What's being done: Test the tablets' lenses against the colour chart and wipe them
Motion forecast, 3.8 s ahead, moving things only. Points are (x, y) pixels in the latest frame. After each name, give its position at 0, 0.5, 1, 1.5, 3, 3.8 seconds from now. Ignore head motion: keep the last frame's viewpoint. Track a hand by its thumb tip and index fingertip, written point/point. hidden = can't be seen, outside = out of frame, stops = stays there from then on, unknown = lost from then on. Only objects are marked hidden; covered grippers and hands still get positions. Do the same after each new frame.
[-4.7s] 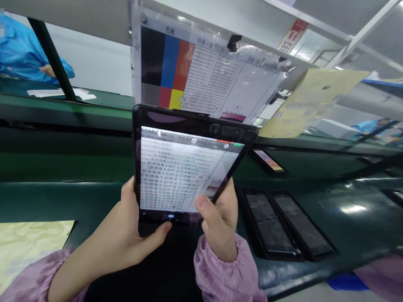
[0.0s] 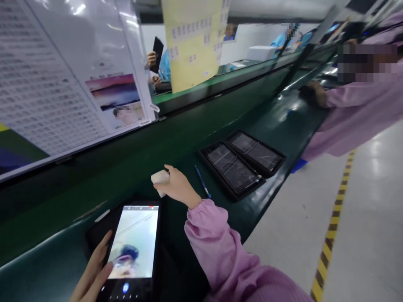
black tablet with lit screen: hidden (131, 246) (131, 245) (130, 244) (127, 239) (122, 253)
white sponge block: (160, 180) (155, 183) (153, 191) (152, 191) (153, 186) (157, 175)
right hand: (155, 185)/(165, 166) (150, 183)/(155, 174) (149, 196)/(157, 184) (150, 194)/(158, 185) (147, 190)/(158, 181) (151, 176)/(162, 165)

